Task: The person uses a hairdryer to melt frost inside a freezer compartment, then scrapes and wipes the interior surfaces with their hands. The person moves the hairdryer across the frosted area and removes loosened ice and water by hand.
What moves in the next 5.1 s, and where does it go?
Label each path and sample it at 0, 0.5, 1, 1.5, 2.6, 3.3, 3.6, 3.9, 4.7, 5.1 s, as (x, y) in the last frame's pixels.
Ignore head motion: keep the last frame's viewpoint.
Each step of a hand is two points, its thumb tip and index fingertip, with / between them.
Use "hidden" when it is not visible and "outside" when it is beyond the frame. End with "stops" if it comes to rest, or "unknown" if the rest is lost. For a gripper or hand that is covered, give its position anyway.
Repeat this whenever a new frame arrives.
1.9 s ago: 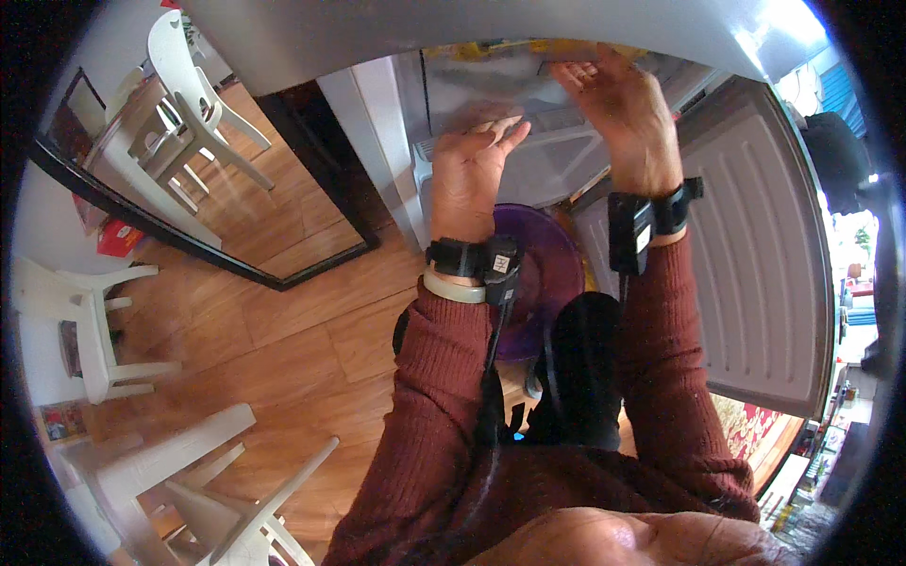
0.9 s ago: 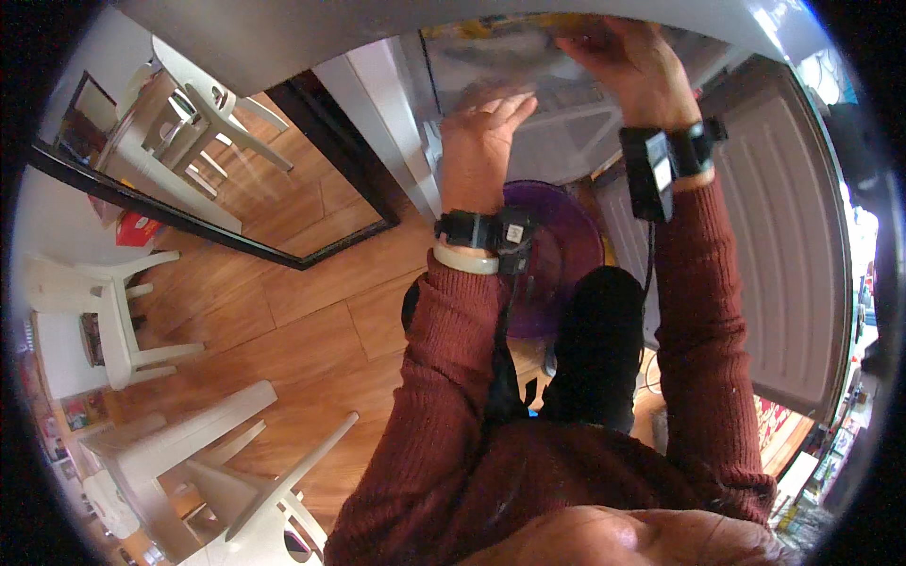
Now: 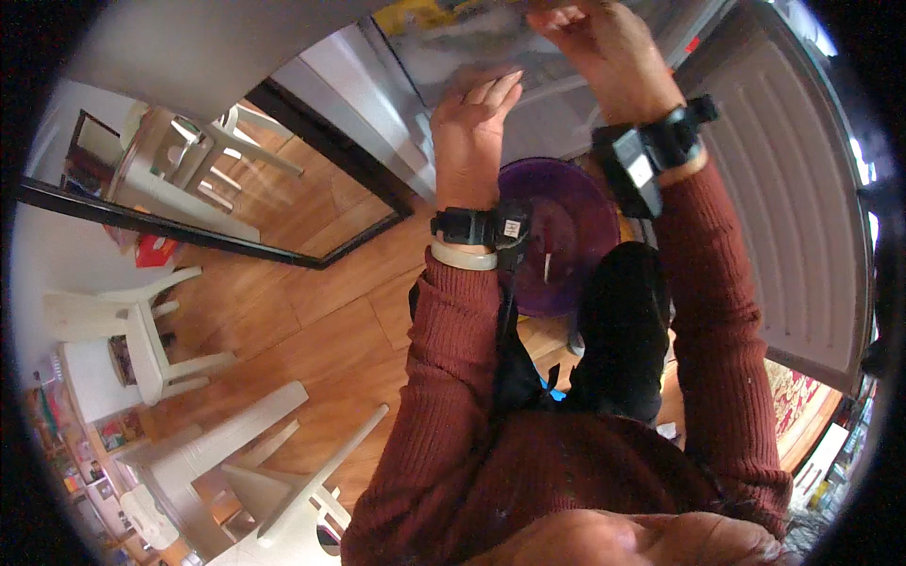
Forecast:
clear plastic freezer drawer with bagged food: (488, 34) (485, 37) (488, 44) (535, 33) (529, 29) stops
freezer door with white ribbed lining: (779, 195) (779, 195) (779, 195) (779, 195) (772, 209) (761, 161) (763, 158) (760, 166) stops
left hand: (505, 94)/(509, 74) (496, 100)/(501, 75) (501, 105)/(495, 84) (486, 115)/(494, 88) (453, 93)/(458, 63) (462, 96)/(468, 78) (463, 97)/(464, 78) (465, 96)/(464, 67) stops
right hand: outside outside/(569, 2) (587, 3)/(574, 3) outside (784, 199)/(791, 181) (799, 150)/(810, 139) (802, 148)/(813, 141) (619, 48)/(601, 40) (592, 8)/(577, 6) outside

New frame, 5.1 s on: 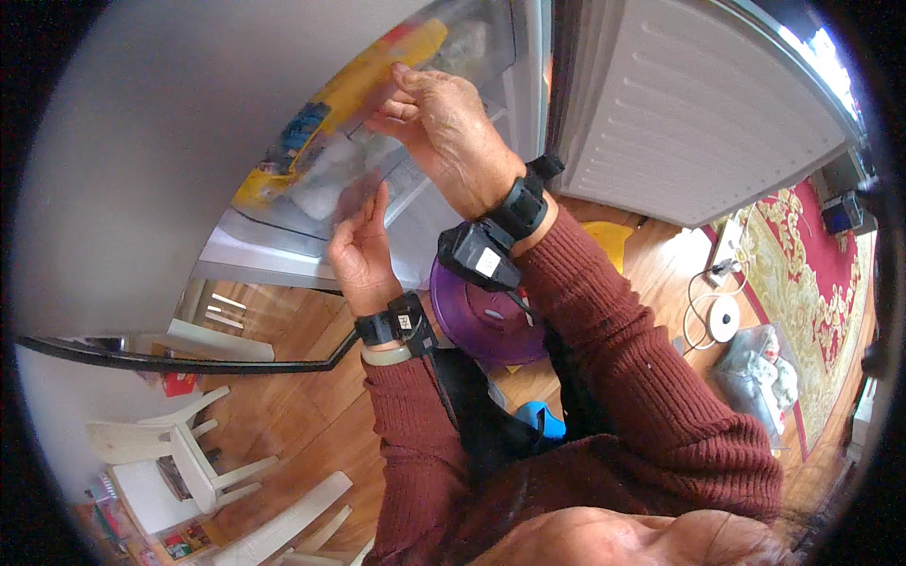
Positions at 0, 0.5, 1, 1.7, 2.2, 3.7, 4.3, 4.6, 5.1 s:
clear plastic freezer drawer with bagged food: (365, 134) (351, 143) (347, 150) (360, 148) (364, 139) (367, 129) (363, 127) stops
left hand: (356, 213)/(353, 184) (359, 221)/(360, 189) (361, 217)/(365, 183) (372, 218)/(368, 183) (372, 218)/(373, 180) (288, 242)/(342, 194) (284, 244)/(340, 198) (289, 247)/(341, 202) (288, 238)/(336, 197)
right hand: (397, 62)/(383, 77) (406, 77)/(390, 75) (411, 81)/(411, 81) (419, 67)/(413, 68) (434, 77)/(402, 74) (411, 70)/(407, 65) (398, 76)/(396, 75) (401, 84)/(392, 82) (391, 84)/(387, 82)

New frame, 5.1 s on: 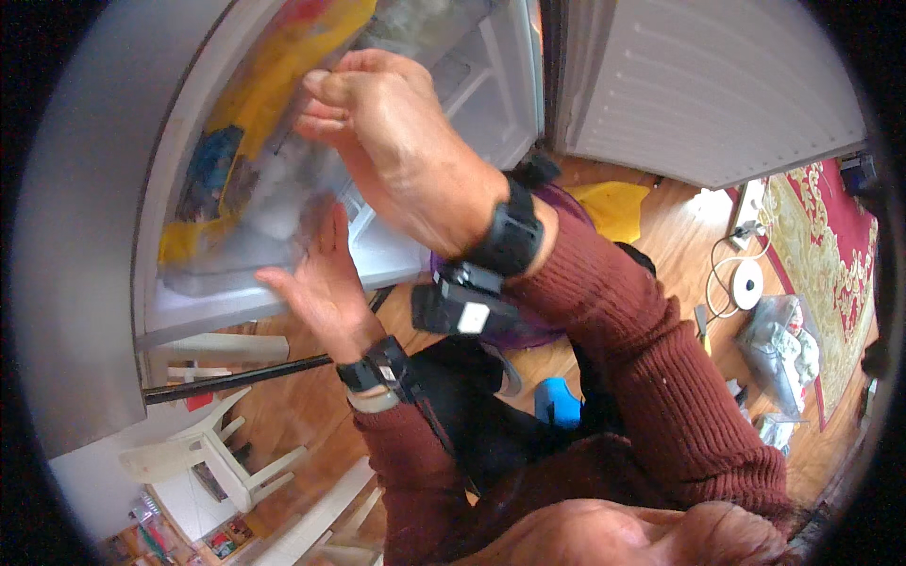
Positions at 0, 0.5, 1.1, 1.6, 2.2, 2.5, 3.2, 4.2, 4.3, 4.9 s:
clear plastic freezer drawer with bagged food: (297, 134) (320, 129) (322, 137) (328, 135) (315, 143) (309, 143) (296, 139) (303, 137) stops
left hand: (249, 280)/(303, 208) (246, 291)/(309, 205) (252, 285)/(306, 219) (257, 280)/(309, 211) (258, 281)/(313, 217) (257, 281)/(312, 222) (248, 286)/(296, 226) (251, 282)/(293, 228) (252, 282)/(288, 231) (257, 286)/(280, 241)
right hand: (313, 79)/(312, 76) (383, 41)/(380, 60) outside/(425, 11) (477, 9)/(420, 20) (471, 27)/(443, 42) (494, 6)/(457, 9) outside/(452, 3) (483, 19)/(472, 11) (474, 19)/(465, 20) (479, 8)/(470, 12)

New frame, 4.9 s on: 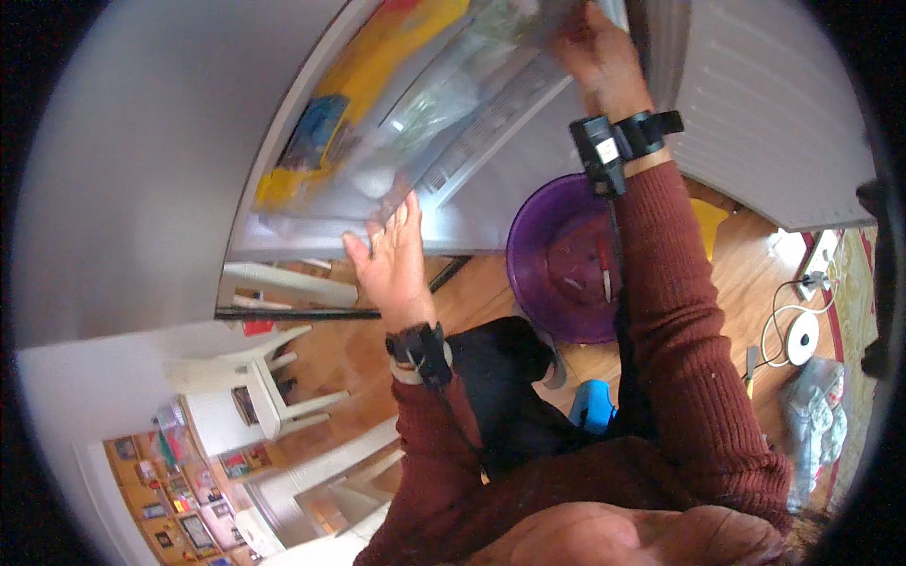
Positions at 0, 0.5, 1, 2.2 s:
clear plastic freezer drawer with bagged food: (411, 110) (434, 111) (463, 81) (469, 72)
left hand: (342, 231)/(371, 196) (373, 227)/(377, 206) (379, 193)/(397, 152) (401, 185)/(393, 157)
right hand: (574, 10)/(566, 13) (535, 63)/(525, 65) (460, 145)/(450, 150) (473, 168)/(468, 162)

